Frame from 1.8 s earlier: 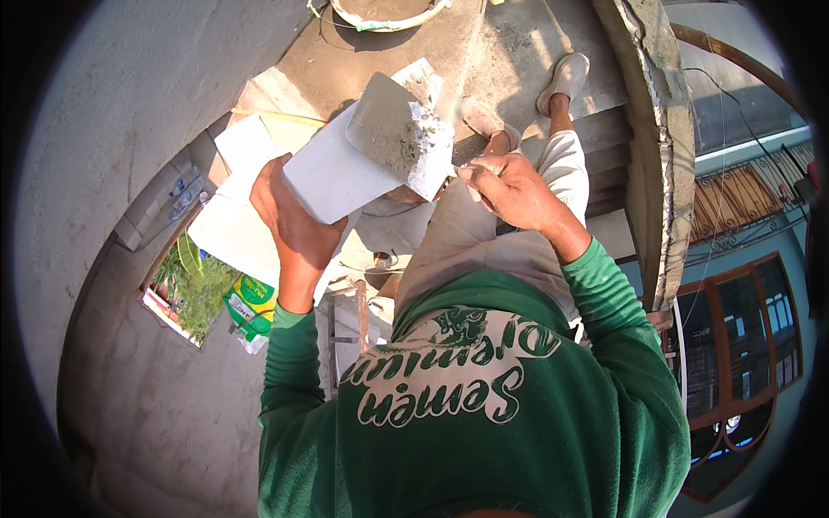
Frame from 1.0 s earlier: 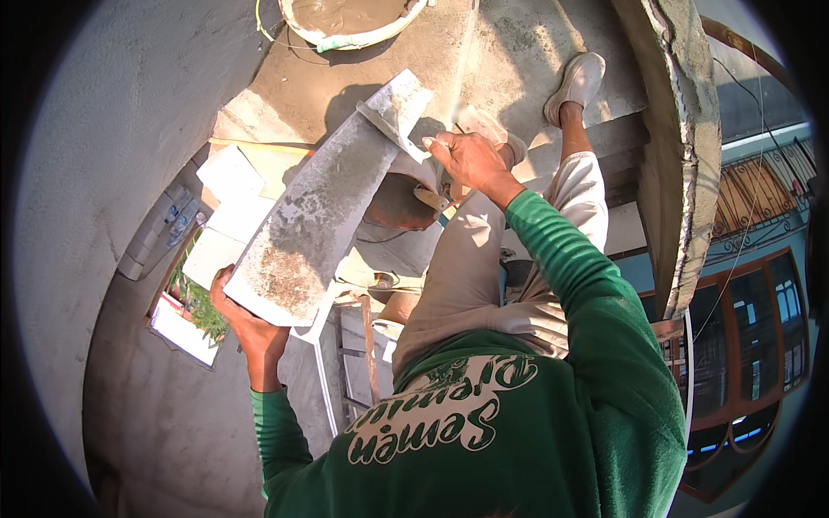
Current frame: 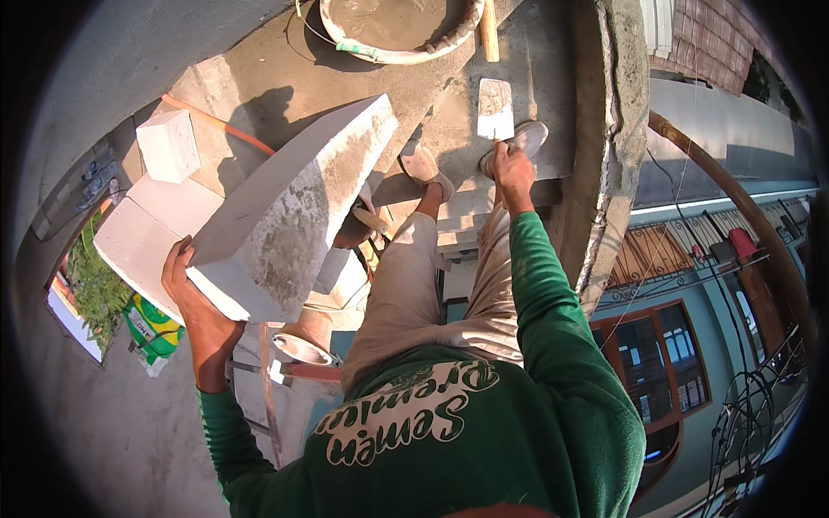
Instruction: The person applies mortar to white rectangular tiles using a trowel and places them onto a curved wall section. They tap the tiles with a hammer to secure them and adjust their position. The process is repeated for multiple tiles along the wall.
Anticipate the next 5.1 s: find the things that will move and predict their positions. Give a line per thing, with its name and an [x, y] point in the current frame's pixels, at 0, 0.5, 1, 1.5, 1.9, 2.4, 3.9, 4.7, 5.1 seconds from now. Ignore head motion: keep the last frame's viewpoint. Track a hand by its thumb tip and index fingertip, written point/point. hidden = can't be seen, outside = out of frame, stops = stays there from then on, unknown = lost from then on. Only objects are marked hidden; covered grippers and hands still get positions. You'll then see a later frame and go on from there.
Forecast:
long white concrete block: [291, 211] [295, 200] [287, 213] [281, 211] [283, 210] [267, 199] [247, 173] stops
metal trowel with wooden handle: [495, 119] [541, 73] [555, 62] [418, 2] outside [424, 53] [362, 149] [368, 145] [327, 193]
left hand: [240, 289]/[187, 246] [245, 287]/[189, 245] [253, 289]/[203, 250] [262, 286]/[202, 247] [260, 290]/[204, 246] [227, 269]/[170, 204] [197, 259]/[139, 181] [203, 243]/[154, 178] [206, 240]/[156, 174]
right hand: [499, 143]/[508, 150] [514, 95]/[523, 103] [537, 97]/[535, 110] [409, 7]/[407, 20] [396, 19]/[396, 31] [423, 98]/[433, 112] [345, 203]/[359, 207] [348, 198]/[357, 199] [324, 243]/[333, 241]

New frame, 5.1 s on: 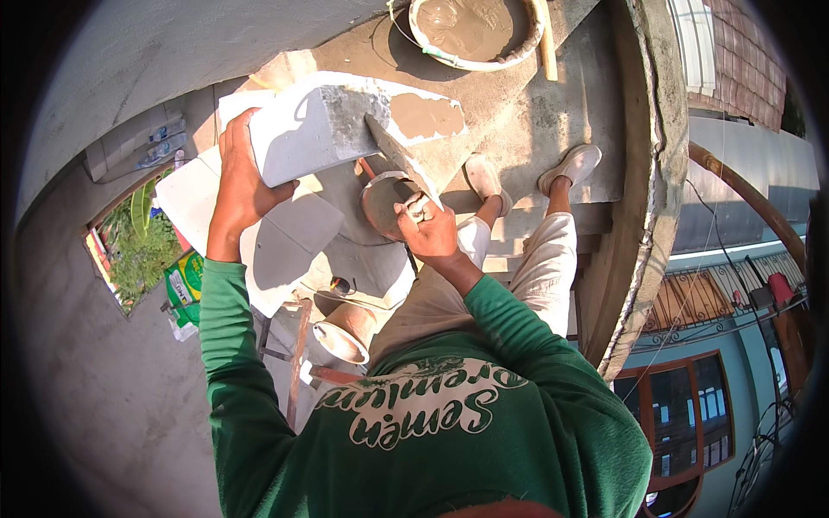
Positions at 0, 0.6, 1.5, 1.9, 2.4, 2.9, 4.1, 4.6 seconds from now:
long white concrete block: [339, 123] [343, 119] [331, 113] [330, 107] [335, 105] [351, 145] [333, 192] [334, 192]
metal trowel with wooden handle: [407, 166] [430, 145] [412, 138] [399, 198] [414, 190] [430, 143] [464, 138] [461, 135]
left hand: [289, 181]/[260, 106] [289, 174]/[262, 102] [290, 171]/[267, 98] [284, 159]/[262, 88] [284, 160]/[260, 89] [294, 200]/[268, 128] [250, 260]/[222, 228] [255, 260]/[227, 229]
right hand: [397, 209]/[406, 211] [401, 198]/[407, 195] [383, 187]/[392, 188] [392, 238]/[396, 233] [425, 214]/[428, 245] [449, 174]/[454, 172] [473, 151]/[479, 166] [471, 145]/[476, 163]

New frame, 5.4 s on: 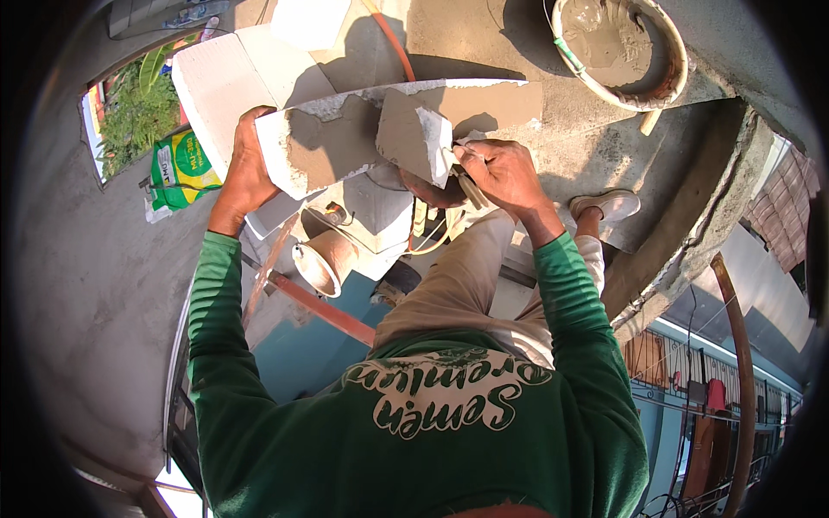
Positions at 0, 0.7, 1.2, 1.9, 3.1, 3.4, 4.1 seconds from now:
long white concrete block: [363, 129] [392, 121] [431, 84] [423, 70] [476, 148] [508, 150] [578, 100]
metal trowel with wooden handle: [424, 142] [450, 161] [496, 251] [491, 312] [604, 32] [616, 18] [784, 113]
left hand: [298, 169]/[268, 107] [313, 160]/[294, 86] [349, 135]/[338, 46] [372, 134]/[319, 40] [426, 179]/[384, 103] [453, 187]/[405, 102] [518, 148]/[450, 47]
right hand: [461, 153]/[466, 160] [479, 169]/[478, 185] [502, 186]/[497, 201] [541, 216]/[545, 242] [613, 48]/[614, 60] [623, 55]/[627, 74] [769, 179]/[745, 176]

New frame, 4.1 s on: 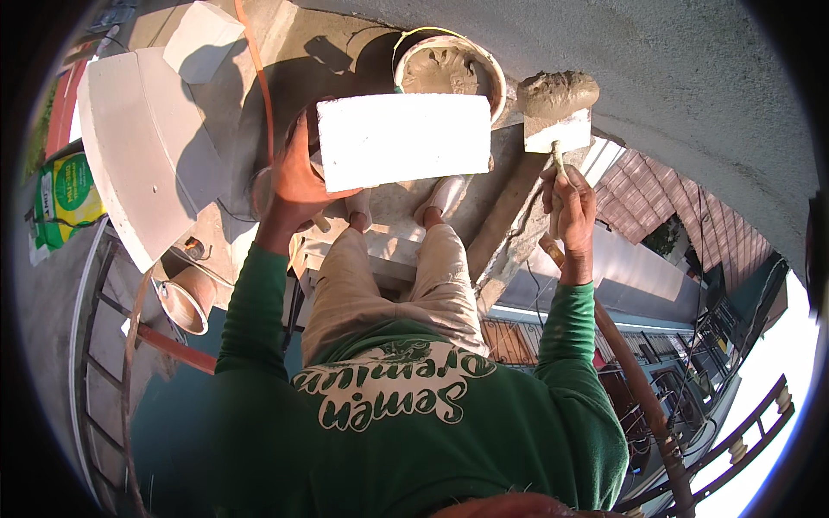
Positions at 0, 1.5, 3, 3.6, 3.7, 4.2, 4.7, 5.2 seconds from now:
long white concrete block: [404, 140] [428, 101] [314, 100] [330, 105] [329, 109] [324, 114] [319, 109] [328, 121]
metal trowel with wooden handle: [557, 129] [438, 210] [489, 116] [484, 99] stops
left hand: [360, 175]/[321, 102] [363, 132]/[336, 61] [279, 150]/[261, 122] [335, 158]/[296, 137] [335, 155]/[307, 141] [327, 227]/[309, 194] [318, 159]/[352, 136] [284, 149]/[325, 109]
right hand: [559, 172]/[540, 173] [438, 246]/[452, 237] [471, 126]/[470, 135] [333, 196]/[372, 159] [325, 187]/[368, 154] [327, 177]/[365, 146] [318, 170]/[358, 130] [358, 147]/[362, 111]

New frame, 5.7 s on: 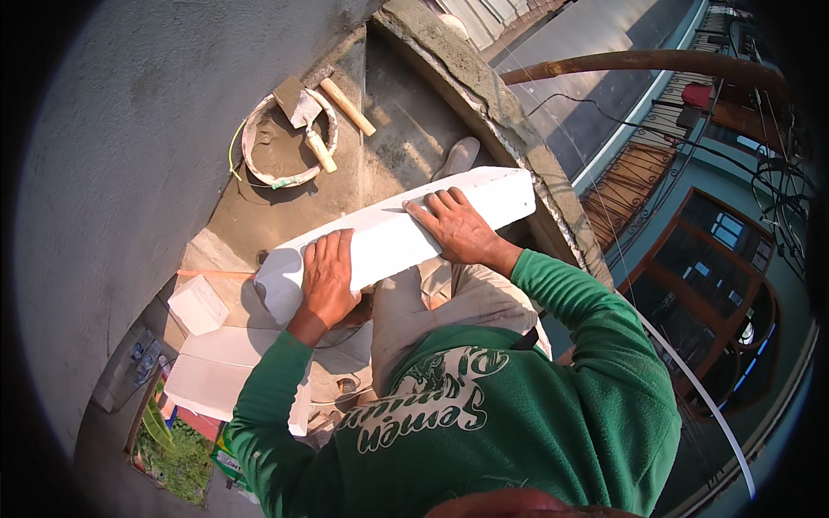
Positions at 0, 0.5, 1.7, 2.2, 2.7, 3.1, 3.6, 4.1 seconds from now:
long white concrete block: [389, 240] [502, 139] [462, 45] [461, 43] [464, 43] [470, 43] [471, 58] [470, 60]
left hand: [353, 287]/[349, 230] [443, 129]/[486, 101] [434, 28]/[459, 20] [436, 24]/[460, 17] [429, 22]/[458, 16] [414, 22]/[452, 15] [409, 24]/[452, 13] [407, 25]/[451, 12]
right hand: [437, 232]/[409, 203] [527, 184]/[536, 134] [480, 87]/[495, 52] [481, 84]/[495, 50] [478, 86]/[494, 49] [482, 80]/[503, 56] [526, 128]/[525, 140] [521, 133]/[520, 146]

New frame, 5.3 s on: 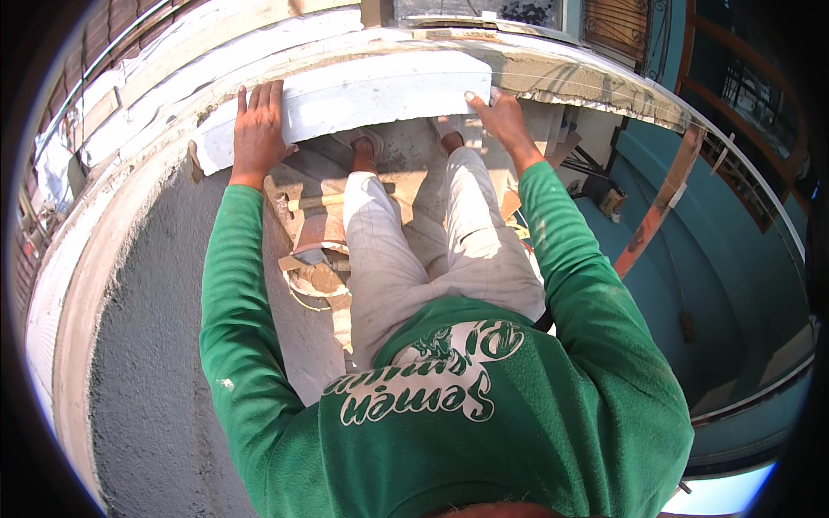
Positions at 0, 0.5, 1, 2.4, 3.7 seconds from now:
left hand: [288, 142]/[280, 83] [287, 147]/[286, 94] [291, 145]/[290, 97] [320, 130]/[229, 134] [322, 123]/[230, 131]
right hand: [464, 96]/[478, 95] [465, 107]/[478, 104] [472, 105]/[480, 104] [480, 106]/[491, 106] [480, 98]/[490, 97]

